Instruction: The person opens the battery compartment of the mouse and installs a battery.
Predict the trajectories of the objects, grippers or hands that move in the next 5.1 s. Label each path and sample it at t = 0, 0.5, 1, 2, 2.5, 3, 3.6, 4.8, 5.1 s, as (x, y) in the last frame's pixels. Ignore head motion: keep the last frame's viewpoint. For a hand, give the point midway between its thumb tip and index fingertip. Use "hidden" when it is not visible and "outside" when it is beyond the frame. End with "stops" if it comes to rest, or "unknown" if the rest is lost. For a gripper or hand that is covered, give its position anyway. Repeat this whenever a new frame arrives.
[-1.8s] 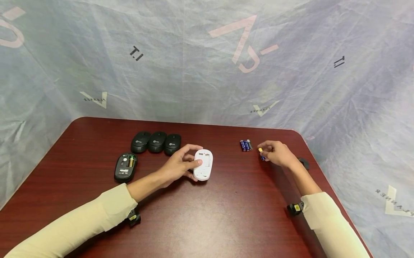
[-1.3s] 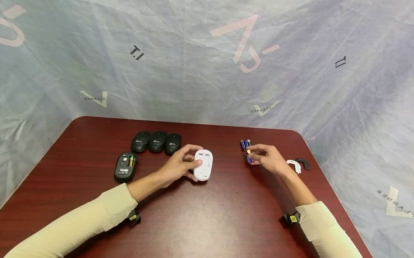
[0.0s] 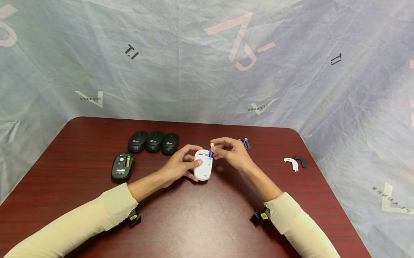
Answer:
white computer mouse: (203, 165) (202, 165) (199, 164) (198, 170) (197, 173) (196, 173) (184, 176) (150, 169) (148, 166)
blue and yellow battery: (212, 150) (207, 159) (204, 159) (203, 166) (201, 169) (201, 169) (190, 171) (151, 165) (148, 163)
left hand: (202, 156) (202, 156) (200, 153) (200, 158) (198, 160) (198, 162) (187, 165) (153, 164) (150, 162)
right hand: (212, 146) (207, 157) (207, 152) (203, 160) (201, 162) (201, 162) (193, 169) (159, 170) (157, 170)

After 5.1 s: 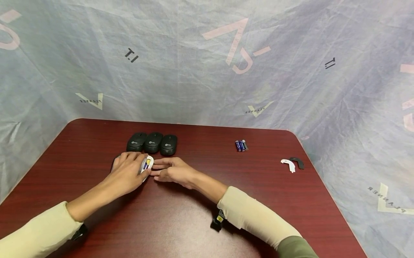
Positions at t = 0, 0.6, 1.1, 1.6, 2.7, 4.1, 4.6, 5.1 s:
black computer mouse: (168, 145) (168, 145) (170, 144) (176, 146) (207, 154) (209, 158) (208, 160) (204, 163)
left hand: (149, 163) (161, 150) (171, 152) (178, 154) (208, 164) (206, 159) (207, 154) (205, 151)
right hand: (156, 170) (173, 157) (175, 153) (180, 154) (213, 163) (214, 159) (213, 157) (208, 155)

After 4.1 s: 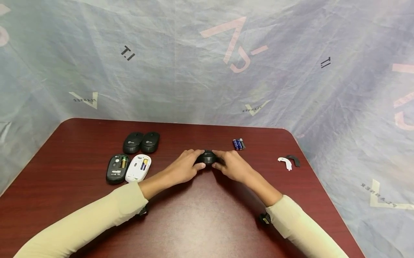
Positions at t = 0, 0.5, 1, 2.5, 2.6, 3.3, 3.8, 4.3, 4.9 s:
black computer mouse: (208, 158) (207, 159) (202, 163) stops
black battery cover: hidden hidden (203, 150) (209, 142) (211, 141) (239, 155) (263, 160) (274, 162) (274, 162)
left hand: (205, 158) (205, 153) (203, 150) (203, 154) (204, 155) (200, 156) stops
right hand: (212, 158) (212, 156) (206, 155) (211, 146) (213, 145) (243, 153) (267, 160) (279, 164) (276, 156)

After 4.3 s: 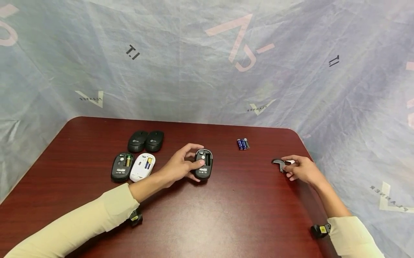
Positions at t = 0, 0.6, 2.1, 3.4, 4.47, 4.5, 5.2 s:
black and silver battery: (246, 143) (246, 143) (249, 143) (250, 149) (209, 154) (209, 154) (204, 162)
right hand: (284, 164) (281, 157) (248, 141) (251, 146) (210, 151) (209, 152) (206, 155)

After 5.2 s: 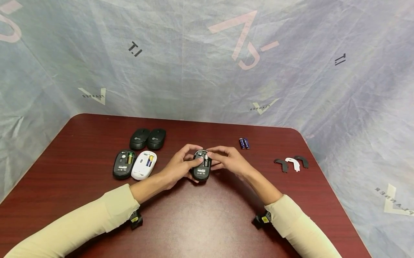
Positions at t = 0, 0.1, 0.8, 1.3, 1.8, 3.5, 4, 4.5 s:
black computer mouse: (202, 166) (201, 166) (195, 173) (187, 160) (158, 153) (89, 158) (91, 157) (90, 161)
black and silver battery: (206, 161) (205, 161) (200, 170) (192, 156) (164, 149) (95, 154) stops
left hand: (203, 154) (202, 154) (199, 161) (188, 149) (156, 143) (80, 153) (78, 152) (70, 146)
right hand: (207, 154) (206, 155) (201, 161) (195, 154) (167, 152) unknown

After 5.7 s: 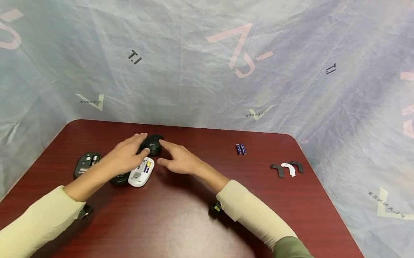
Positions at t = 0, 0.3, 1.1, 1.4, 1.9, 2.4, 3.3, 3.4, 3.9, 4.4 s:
black computer mouse: (154, 145) (155, 145) (168, 146) (177, 147) (192, 151) (196, 152) (202, 154) (203, 154) (202, 161) (200, 166)
left hand: (147, 141) (153, 148) (171, 153) (180, 156) (196, 161) (193, 155) (199, 154) (200, 154) stops
right hand: (159, 149) (159, 152) (171, 153) (180, 155) (199, 158) (204, 156) (206, 155) (206, 155) (206, 160) (203, 160)

